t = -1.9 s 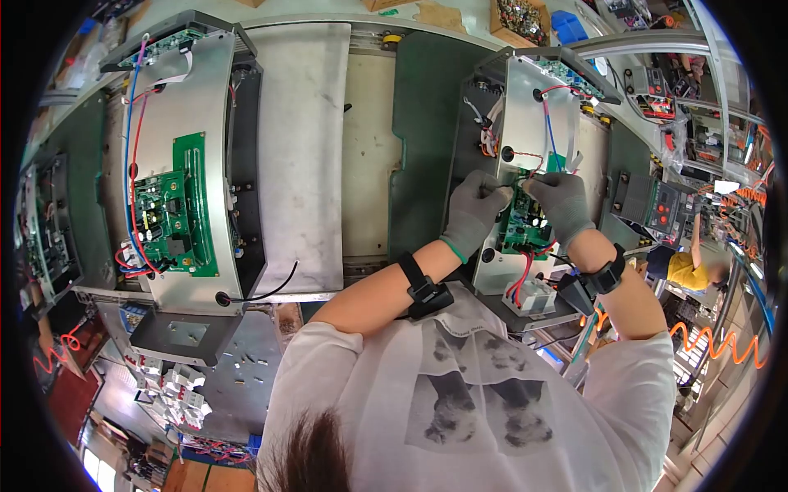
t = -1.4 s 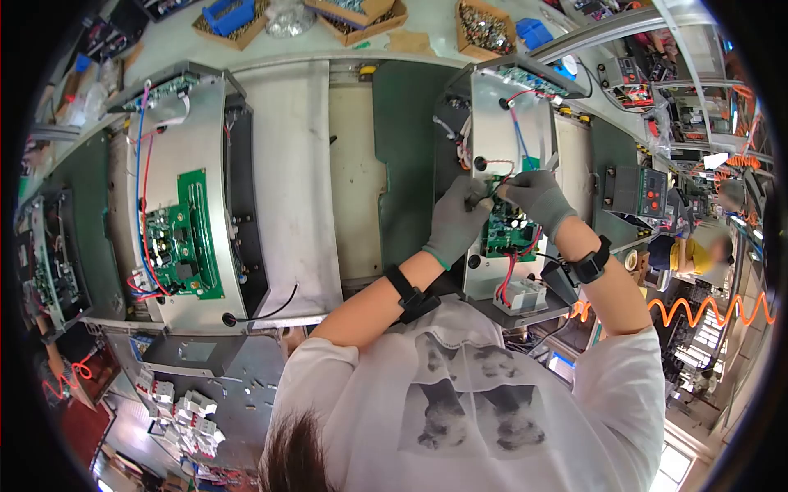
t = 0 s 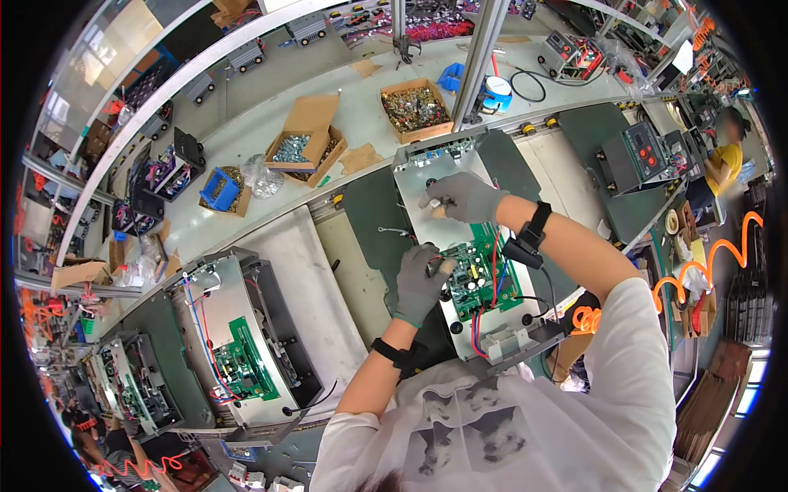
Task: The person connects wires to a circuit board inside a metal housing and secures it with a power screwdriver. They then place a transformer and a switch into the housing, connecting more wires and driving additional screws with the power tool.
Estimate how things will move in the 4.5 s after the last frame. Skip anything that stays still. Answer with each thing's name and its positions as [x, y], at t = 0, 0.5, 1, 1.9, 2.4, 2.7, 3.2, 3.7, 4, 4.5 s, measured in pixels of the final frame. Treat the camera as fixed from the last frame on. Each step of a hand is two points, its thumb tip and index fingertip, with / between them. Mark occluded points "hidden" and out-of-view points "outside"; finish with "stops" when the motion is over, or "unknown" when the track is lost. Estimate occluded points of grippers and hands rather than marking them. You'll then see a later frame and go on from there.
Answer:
gray ribbon cable: [496, 198] [496, 198] [496, 198] [496, 198] [496, 198] [496, 198] hidden hidden hidden [471, 175]
right hand: [441, 207]/[430, 202] [421, 194]/[438, 189] [416, 175]/[433, 180] [418, 173]/[430, 184] [415, 173]/[428, 181] [424, 176]/[435, 179] [421, 171]/[406, 152] [423, 171]/[403, 146] [422, 168]/[404, 144] [479, 185]/[483, 155]

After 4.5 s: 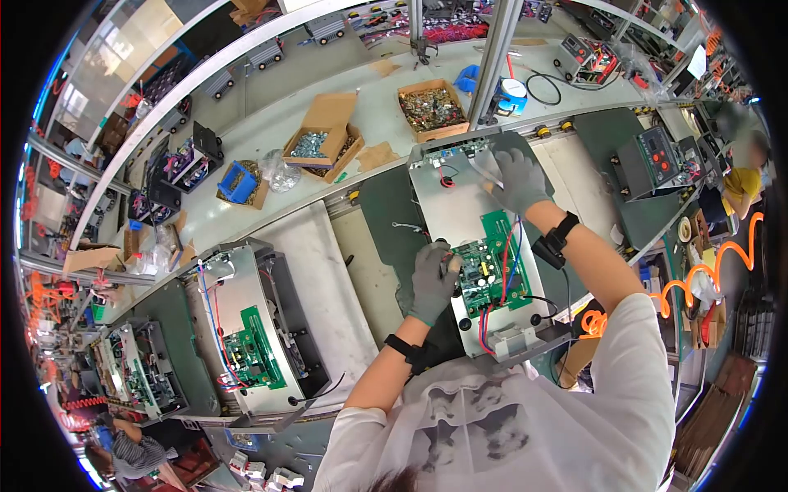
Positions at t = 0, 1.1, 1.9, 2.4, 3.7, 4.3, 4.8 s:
gray ribbon cable: [485, 173] [480, 224] [451, 209] [446, 209] [433, 213] stops
red and blue wire pair: [510, 246] [510, 246] [510, 246] [510, 246] [454, 259] [457, 357] [445, 376]
left hand: [460, 260]/[448, 253] [478, 288]/[472, 275] [462, 287]/[439, 263] [461, 288]/[441, 266] [450, 294]/[436, 276] [445, 316]/[437, 291] [453, 327]/[461, 326]
right hand: [493, 183]/[497, 154] [474, 257]/[468, 259] [471, 242]/[470, 234] [472, 245]/[470, 239] [477, 228]/[486, 211] [500, 278]/[489, 268] [515, 345]/[498, 333]

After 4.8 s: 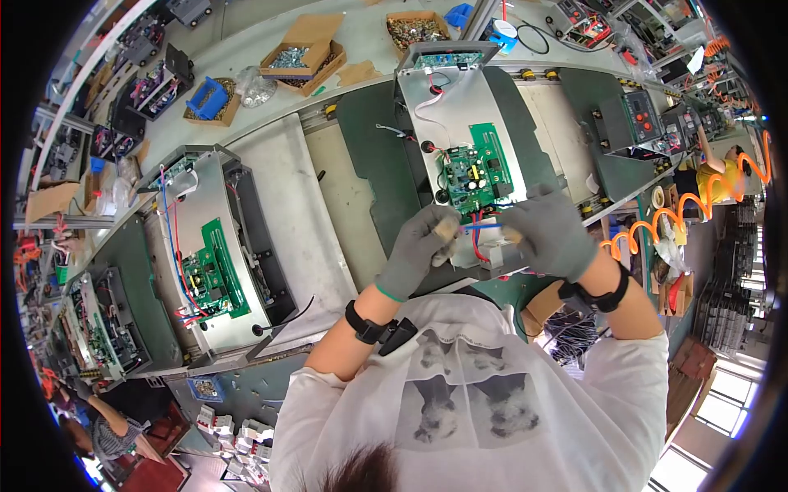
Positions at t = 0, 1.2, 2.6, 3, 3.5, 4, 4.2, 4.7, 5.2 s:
metal housing with circuit board: [463, 154] [463, 154] [463, 154] [463, 154] [463, 154] [463, 154] [463, 154] [471, 157] [474, 193]
red and blue wire pair: [483, 225] [469, 229] [474, 236] [474, 237] [465, 233] [430, 236] [471, 239] [566, 104] [566, 104]
left hand: [451, 221]/[458, 223] [457, 245]/[456, 232] [438, 237]/[446, 230] [446, 236]/[454, 227] [446, 234]/[453, 225] [415, 237]/[419, 228] [404, 231]/[406, 214] [426, 166]/[427, 166] [446, 238]/[446, 238]
right hand: [521, 241]/[504, 225] [509, 238]/[506, 231] [495, 232]/[491, 222] [495, 234]/[491, 228] [495, 246]/[492, 234] [493, 239]/[481, 232] [529, 234]/[520, 221] [475, 294]/[486, 274] [547, 287]/[559, 277]

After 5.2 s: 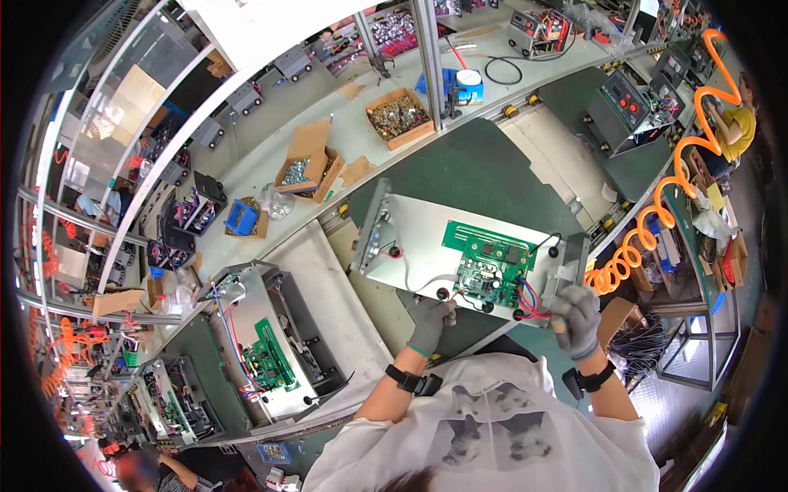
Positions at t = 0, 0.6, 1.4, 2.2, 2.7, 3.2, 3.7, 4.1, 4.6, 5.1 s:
metal housing with circuit board: [465, 258] [459, 256] [430, 231] [514, 178] [509, 179] [481, 191] [463, 210] [456, 215] stops
dark green conveyor pallet: [468, 203] [468, 203] [431, 258] [521, 226] [510, 233] [486, 239] [475, 251] [473, 264] stops
cardboard box of brass screws: hidden hidden hidden [448, 288] [428, 291] [416, 293] [438, 283] stops
red power screwdriver: hidden hidden hidden hidden hidden hidden [577, 262] [577, 262] [586, 272] [630, 212]
left hand: [451, 304]/[453, 304] [448, 286]/[451, 257] [359, 281]/[342, 292] [395, 321]/[370, 323] [444, 314]/[420, 303] [422, 330]/[421, 325] [408, 320]/[409, 315] [382, 305]/[389, 299] [459, 265]/[469, 261] [494, 256]/[504, 258]
right hand: [543, 330]/[555, 317] [532, 285]/[565, 239] [503, 227]/[515, 199] [579, 172]/[588, 151] [568, 181]/[581, 157] [504, 226]/[499, 205] [487, 251]/[486, 245] [561, 310]/[569, 302] [571, 292]/[579, 284] [647, 217]/[635, 203]

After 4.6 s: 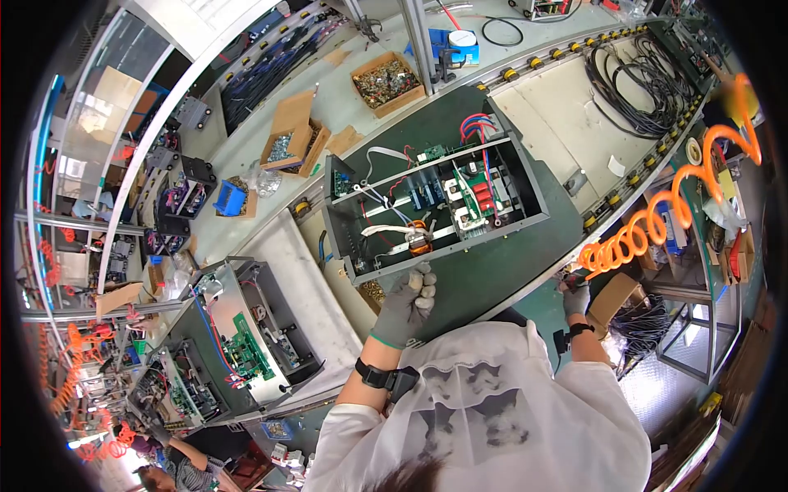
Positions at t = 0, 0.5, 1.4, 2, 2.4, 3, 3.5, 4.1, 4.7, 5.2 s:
red power screwdriver: [574, 280] [613, 287] [478, 259] [527, 227] [503, 193] [375, 200] [373, 209] [366, 209] [402, 210] [518, 220]
white transformer lead with ring terminal: [384, 229] [384, 229] [384, 229] [384, 229] [384, 229] [384, 229] [384, 229] [384, 229] [375, 230] [368, 232]
left hand: [412, 275]/[425, 269] [450, 271]/[463, 271] [433, 263]/[453, 265] [393, 203]/[357, 189] [390, 201]/[353, 183] [390, 205]/[360, 185] [378, 196]/[365, 176] [368, 184]/[364, 185] [354, 228]/[357, 223] [420, 223]/[427, 216]
right hand: [563, 286]/[573, 278] [651, 255]/[640, 228] [546, 236]/[542, 205] [564, 218]/[563, 197] [502, 198]/[494, 187] [394, 199]/[395, 204] [398, 212]/[405, 211] [396, 217]/[401, 219] [465, 208]/[451, 203] [561, 196]/[548, 187]

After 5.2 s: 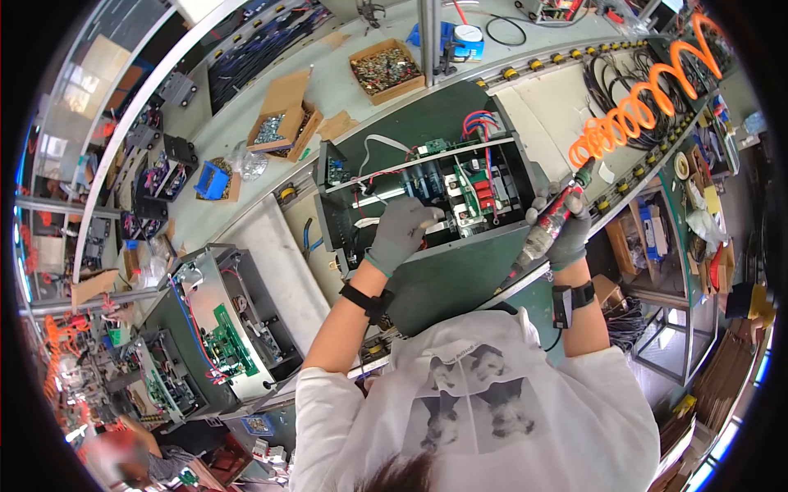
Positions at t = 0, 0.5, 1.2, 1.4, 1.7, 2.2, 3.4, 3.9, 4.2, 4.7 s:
red power screwdriver: [550, 221] [534, 203] stops
white transformer lead with ring terminal: [368, 223] [426, 255] [368, 224] [371, 224] [372, 223] [415, 234] [423, 223] [415, 219] [425, 218] [379, 221]
left hand: [425, 216]/[433, 209] [425, 251]/[439, 246] [430, 245]/[422, 245] [435, 239]/[430, 238] [431, 244]/[428, 238] [414, 232]/[427, 222] [418, 181]/[420, 185] [415, 190]/[421, 187] [433, 202]/[433, 200] [438, 239]/[438, 235]
right hand: [571, 199]/[557, 190] [548, 186]/[533, 176] [539, 188]/[525, 177] [537, 190]/[523, 178] [536, 190]/[524, 179] [536, 191]/[523, 178] [540, 190]/[526, 176] [544, 191]/[528, 177] [543, 191]/[529, 176] [537, 192]/[524, 177]

